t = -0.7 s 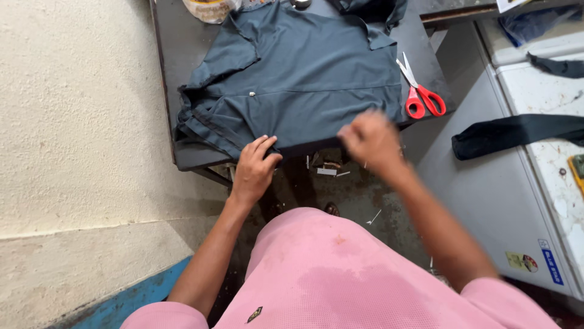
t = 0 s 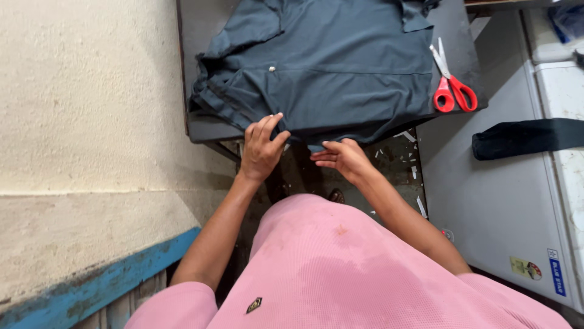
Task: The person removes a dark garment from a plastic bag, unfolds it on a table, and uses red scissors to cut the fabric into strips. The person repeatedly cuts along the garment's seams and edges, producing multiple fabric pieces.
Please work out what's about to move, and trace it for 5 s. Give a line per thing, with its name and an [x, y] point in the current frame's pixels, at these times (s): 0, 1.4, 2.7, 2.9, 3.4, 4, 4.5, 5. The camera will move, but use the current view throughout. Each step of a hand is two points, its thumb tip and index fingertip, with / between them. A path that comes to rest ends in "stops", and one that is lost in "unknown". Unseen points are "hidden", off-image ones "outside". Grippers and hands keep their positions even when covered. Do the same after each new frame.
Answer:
dark grey garment: [315, 62] [316, 45] [314, 83] [313, 85] [312, 94] [301, 111] [320, 84] [317, 87]
red-handled scissors: [450, 82] [450, 82] [419, 134] [378, 176] [330, 193] [308, 200] [327, 194] [321, 215]
left hand: [282, 141]/[287, 130] [265, 43]/[259, 46] [284, 160]/[285, 149] [285, 161]/[280, 158] [286, 178]/[268, 172] [282, 171]/[278, 169] [289, 148]/[279, 139] [286, 164]/[283, 158]
right hand: [328, 139]/[321, 143] [395, 73]/[394, 90] [427, 152]/[424, 126] [386, 190]/[370, 172] [334, 204]/[319, 197] [305, 216]/[301, 199] [325, 206]/[315, 192] [326, 221]/[308, 217]

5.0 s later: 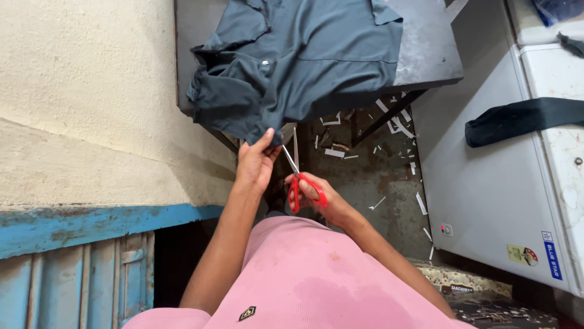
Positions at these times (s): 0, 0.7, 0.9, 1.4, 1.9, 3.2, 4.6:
dark grey garment: [297, 57] [289, 57] [289, 56] [290, 60] [291, 67] [289, 75] [271, 60]
red-handled scissors: [298, 177] [282, 149] [283, 145] [287, 140] [291, 128] [296, 104] [293, 99]
left hand: [268, 132]/[266, 127] [271, 146]/[267, 141] [272, 147]/[268, 142] [274, 153]/[270, 145] [277, 165]/[271, 151] [270, 181]/[260, 164] [282, 79]/[280, 79]
right hand: [303, 181]/[288, 182] [280, 154]/[275, 156] [285, 149]/[279, 158] [286, 142]/[282, 151] [289, 132]/[287, 145] [292, 108]/[293, 116] [290, 104]/[290, 112]

